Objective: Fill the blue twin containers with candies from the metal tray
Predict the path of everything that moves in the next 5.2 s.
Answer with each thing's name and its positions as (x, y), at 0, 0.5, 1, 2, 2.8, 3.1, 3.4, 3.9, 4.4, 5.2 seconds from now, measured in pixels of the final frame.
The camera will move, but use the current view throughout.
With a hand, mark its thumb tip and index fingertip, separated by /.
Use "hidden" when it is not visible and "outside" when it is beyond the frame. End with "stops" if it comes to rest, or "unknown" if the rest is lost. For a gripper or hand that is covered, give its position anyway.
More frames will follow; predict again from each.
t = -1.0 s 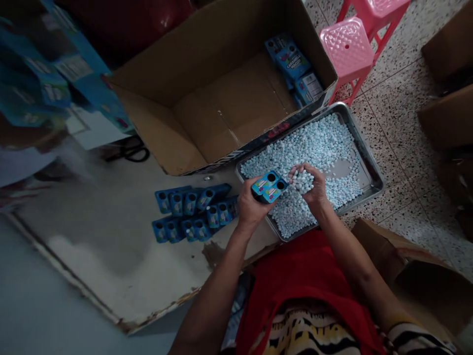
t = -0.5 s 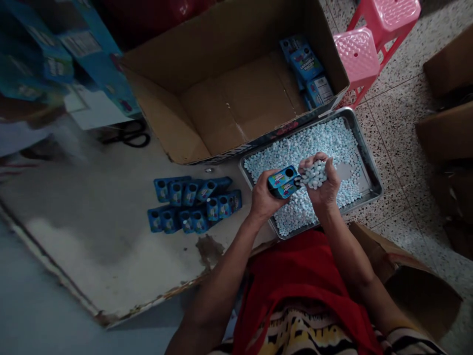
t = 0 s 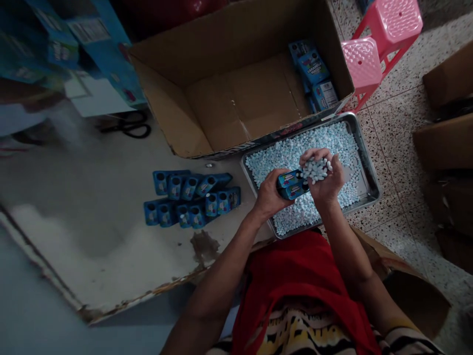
pair of blue candy containers: (292, 184) (289, 182) (266, 187) (281, 188) (277, 188) (275, 187) (262, 192) (268, 188) (280, 189) (286, 186)
handful of pale blue candies: (316, 170) (304, 174) (305, 176) (305, 180) (334, 177) (326, 177) (317, 177) (301, 177) (294, 174) (303, 176)
left hand: (293, 196)/(289, 173) (291, 192)/(287, 170) (270, 197)/(263, 176) (282, 200)/(280, 178) (288, 204)/(280, 177) (281, 202)/(272, 176) (272, 206)/(259, 182) (272, 200)/(265, 179) (280, 200)/(277, 179) (293, 199)/(281, 174)
right hand: (337, 148)/(316, 162) (317, 165)/(303, 177) (314, 191)/(323, 180) (319, 166)/(305, 169) (338, 159)/(336, 164) (307, 178)/(310, 173) (290, 154)/(299, 143) (307, 162)/(297, 168) (300, 158)/(292, 169) (295, 183)/(296, 170)

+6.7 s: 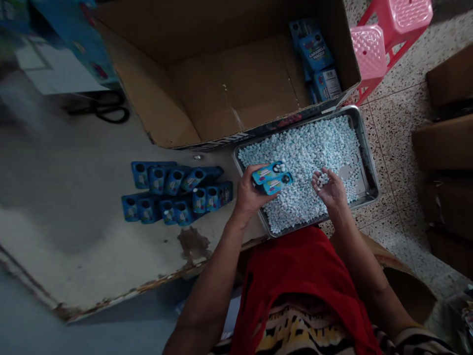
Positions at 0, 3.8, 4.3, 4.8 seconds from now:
pair of blue candy containers: (271, 178) (148, 240) stops
blue candy container: hidden (186, 62) (204, 67) (234, 84)
blue candy container: hidden (295, 60) (233, 16) (251, 102)
left hand: (282, 191)/(270, 169) (186, 70)/(180, 64) (198, 40)/(215, 70) (248, 114)/(237, 98)
right hand: (327, 168)/(325, 170) (274, 41)/(282, 23) (225, 5)/outside (256, 107)/(269, 98)

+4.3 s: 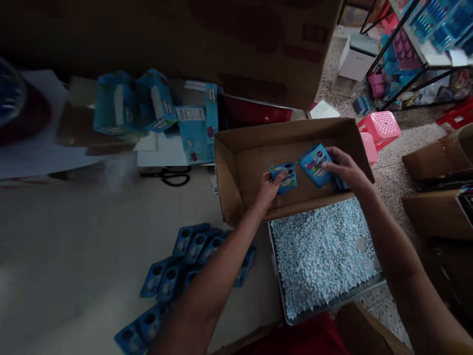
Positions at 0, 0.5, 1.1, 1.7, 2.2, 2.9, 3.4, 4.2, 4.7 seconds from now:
blue candy container: (285, 177) (317, 201) (288, 245) (318, 243) (318, 245) (320, 248) (320, 243) (298, 260) (307, 249)
blue candy container: (317, 165) (326, 213) (295, 258) (318, 255) (320, 257) (322, 260) (321, 256) (303, 273) (311, 261)
handful of pale blue candies: hidden hidden hidden hidden (355, 252) (362, 254) (358, 261) hidden hidden
left hand: (290, 169)/(287, 176) (331, 226)/(309, 203) (305, 266)/(286, 247) (327, 270)/(316, 244) (323, 265)/(312, 241) (323, 265)/(317, 242) (325, 261)/(319, 241) (305, 276)/(297, 255) (316, 266)/(304, 244)
right hand: (318, 165)/(318, 154) (336, 221)/(335, 208) (369, 242)/(366, 237) (345, 245)/(345, 237) (361, 242)/(353, 241) (377, 241)/(359, 244) (377, 260)/(359, 269) (313, 239)/(309, 226) unknown

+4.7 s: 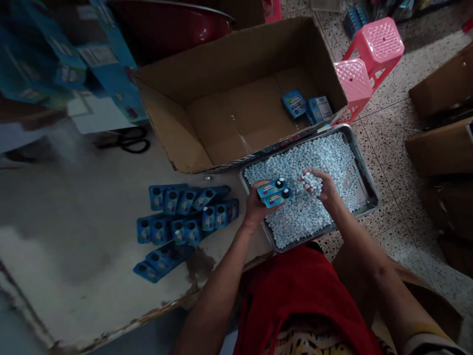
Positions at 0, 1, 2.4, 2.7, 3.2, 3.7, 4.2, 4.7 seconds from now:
blue candy container: (271, 188) (287, 183) (274, 191) (275, 193) (273, 186) (275, 187) (277, 190) (277, 190)
blue candy container: (277, 198) (291, 193) (277, 201) (278, 202) (280, 196) (280, 197) (281, 202) (281, 201)
handful of pale blue candies: hidden (307, 177) (296, 180) (282, 189) (293, 186) (303, 183) (307, 175) hidden
left hand: (283, 202)/(268, 184) (293, 199)/(285, 179) (283, 205)/(273, 186) (282, 204)/(272, 187) (288, 201)/(274, 182) (281, 201)/(271, 183) (284, 206)/(274, 185) unknown

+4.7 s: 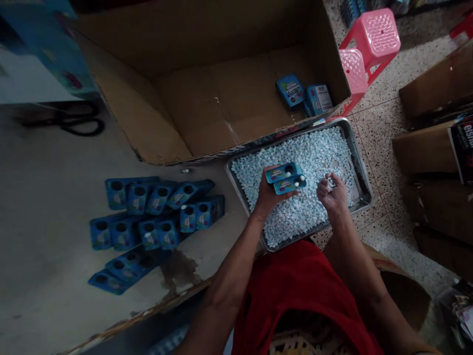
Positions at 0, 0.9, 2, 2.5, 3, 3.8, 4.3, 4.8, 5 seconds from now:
blue candy container: (273, 187) (273, 185) (186, 258) (152, 260) stops
blue candy container: (277, 199) (278, 196) (206, 251) (172, 252) stops
blue candy container: (290, 90) (290, 90) (290, 90) (290, 90) (278, 83) (251, 117) (298, 164) (305, 199) (294, 205)
blue candy container: (319, 99) (319, 99) (319, 99) (319, 99) (301, 82) (322, 150) (339, 159) (315, 209) (306, 213)
right hand: (330, 169)/(329, 178) (300, 177)/(295, 197) (313, 192)/(318, 183) (315, 84)/(323, 78) (303, 101)/(312, 67) (326, 163)/(334, 131) (341, 175)/(344, 151) (314, 225)/(308, 187) (313, 228)/(305, 189)

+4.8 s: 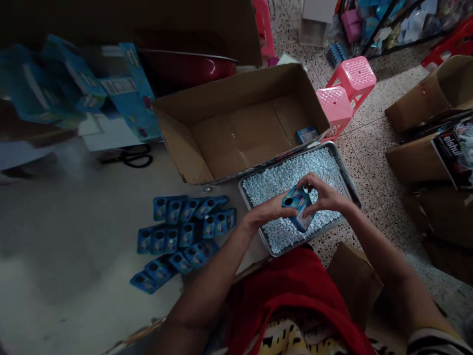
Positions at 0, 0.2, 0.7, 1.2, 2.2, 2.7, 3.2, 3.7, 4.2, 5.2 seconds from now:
blue candy container: (293, 200) (287, 206) (293, 216) (288, 215) (270, 190) (282, 193) (294, 196) (285, 196) (286, 199) (268, 210)
blue candy container: (302, 208) (297, 213) (308, 220) (299, 205) (271, 181) (282, 184) (293, 187) (282, 188) (283, 191) (265, 201)
handful of pale blue candies: hidden hidden hidden hidden hidden hidden (312, 196) (309, 188) (309, 184) hidden
left hand: (295, 210)/(301, 198) (295, 227)/(293, 200) (278, 226)/(282, 209) (287, 222)/(283, 202) (276, 201)/(273, 179) unknown
right hand: (300, 218)/(296, 193) (300, 220)/(295, 195) (315, 229)/(290, 205) (312, 205)/(290, 182) (330, 198)/(332, 193) (316, 198)/(320, 191) (320, 188)/(312, 185) (320, 178)/(306, 177) (323, 173)/(301, 167) (296, 165)/(297, 164)

